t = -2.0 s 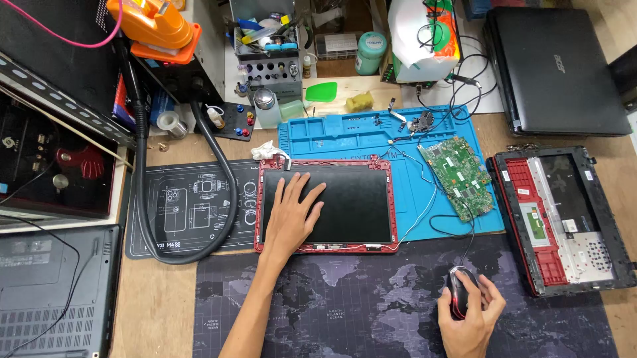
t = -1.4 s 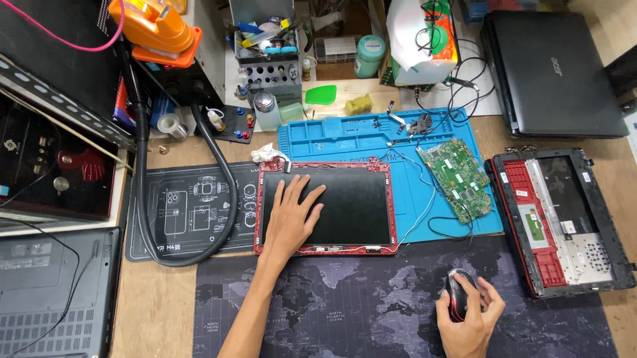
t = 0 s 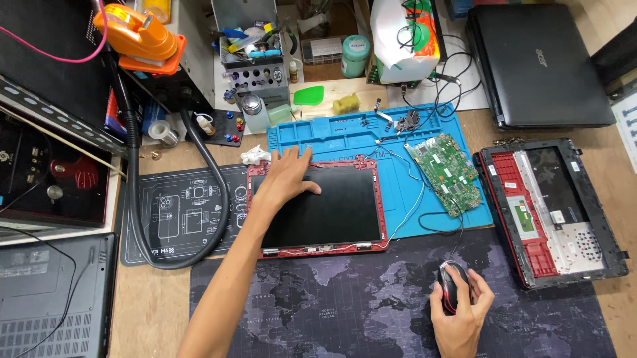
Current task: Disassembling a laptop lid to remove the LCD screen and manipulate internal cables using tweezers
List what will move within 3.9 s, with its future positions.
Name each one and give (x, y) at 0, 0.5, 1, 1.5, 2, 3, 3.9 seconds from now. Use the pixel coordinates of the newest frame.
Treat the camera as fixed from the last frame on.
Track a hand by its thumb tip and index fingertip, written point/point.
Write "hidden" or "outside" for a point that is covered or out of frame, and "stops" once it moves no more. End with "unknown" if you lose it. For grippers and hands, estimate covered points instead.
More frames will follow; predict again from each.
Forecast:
red laptop lid cover: (317, 209) (310, 221) (310, 232) (313, 233) (319, 231) stops
LCD screen panel: (317, 209) (310, 223) (310, 232) (312, 234) (319, 231) stops
left hand: (319, 192)/(306, 162) (313, 181)/(295, 184) (275, 197)/(269, 209) (270, 227)/(268, 227) (287, 230)/(274, 221) (288, 212)/(290, 200) (283, 213)/(289, 203)
right hand: (437, 287)/(448, 269) (438, 286)/(452, 269) (432, 281)/(452, 270) (360, 239)/(362, 216) (365, 227)/(366, 214) (373, 205)/(366, 185) (356, 193)/(361, 181)

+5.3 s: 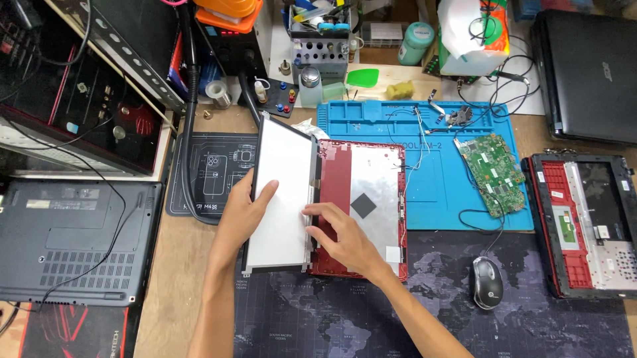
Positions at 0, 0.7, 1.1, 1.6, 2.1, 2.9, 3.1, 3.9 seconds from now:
LCD screen panel: (282, 195) (277, 199) (286, 198) (290, 196) (295, 197) (287, 202) (288, 203) (280, 206)
left hand: (279, 178)/(281, 177) (266, 182)/(269, 183) (277, 185)/(283, 173) (285, 182)/(292, 174) (290, 184)/(296, 178) (276, 185)/(283, 185) (278, 186)/(286, 184) (271, 191)/(277, 182)
right hand: (308, 228)/(303, 211) (320, 203)/(323, 185) (314, 191)/(312, 181) (316, 188)/(315, 177) (321, 188)/(317, 176) (322, 191)/(324, 178) (321, 194)/(321, 183) (325, 194)/(324, 193)

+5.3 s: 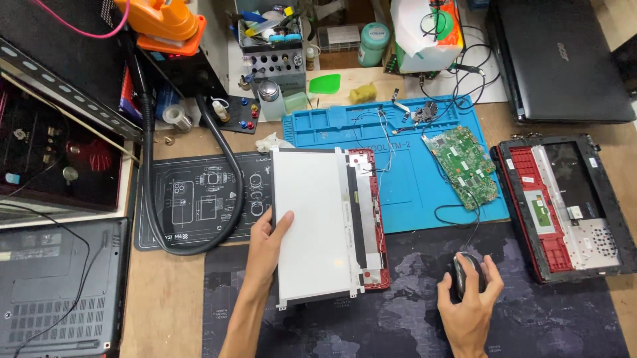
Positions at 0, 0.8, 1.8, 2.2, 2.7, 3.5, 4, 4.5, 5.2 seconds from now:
left hand: (292, 213)/(296, 198) (292, 208)/(300, 198) (301, 210)/(311, 200) (299, 209)/(309, 200) (298, 209)/(306, 198) (291, 206)/(300, 197) stops
right hand: (449, 278)/(458, 258) (450, 279)/(459, 261) (448, 277)/(461, 261) (453, 276)/(465, 261) (455, 275)/(466, 261) stops

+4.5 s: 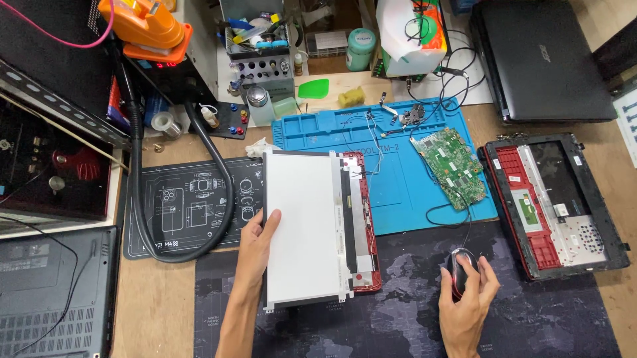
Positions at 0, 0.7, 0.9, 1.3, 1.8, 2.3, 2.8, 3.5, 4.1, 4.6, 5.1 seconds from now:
right hand: (444, 274)/(459, 259) (446, 279)/(460, 263) (446, 277)/(461, 261) (439, 276)/(454, 259) (444, 277)/(453, 260) (442, 277)/(450, 260) (449, 279)/(458, 260) (456, 281)/(465, 263) (449, 280)/(462, 262) (446, 277)/(458, 261) (445, 275)/(460, 260)

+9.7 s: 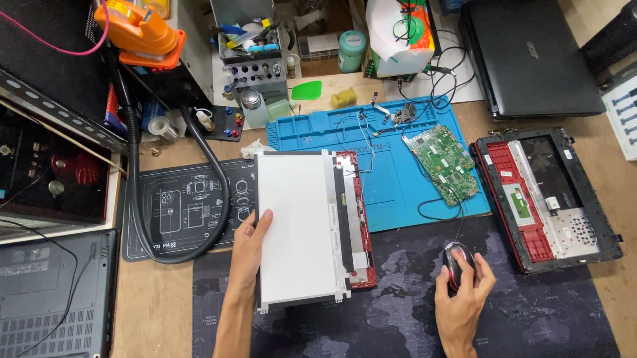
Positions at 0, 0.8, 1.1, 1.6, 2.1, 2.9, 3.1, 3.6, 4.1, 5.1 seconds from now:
LCD screen panel: (302, 228) (301, 224) (299, 212) (324, 222) (323, 189) (504, 211) (544, 194) (536, 196) (536, 197) (538, 192)
left hand: (271, 212)/(280, 204) (271, 210)/(279, 199) (298, 229)/(296, 206) (269, 223)/(265, 205) (325, 237)/(330, 210) (427, 248)/(427, 222) (427, 256)/(426, 227) (423, 251)/(424, 228) (438, 243)/(431, 226) (501, 238)/(506, 205)
right hand: (445, 270)/(454, 253) (369, 254)/(373, 229) (301, 308)/(307, 244) (361, 292)/(354, 243) (333, 334)/(343, 255) (533, 200)/(543, 193) (586, 184)/(599, 187) (579, 184)/(593, 186) (579, 186)/(594, 186) (546, 198)/(580, 190)

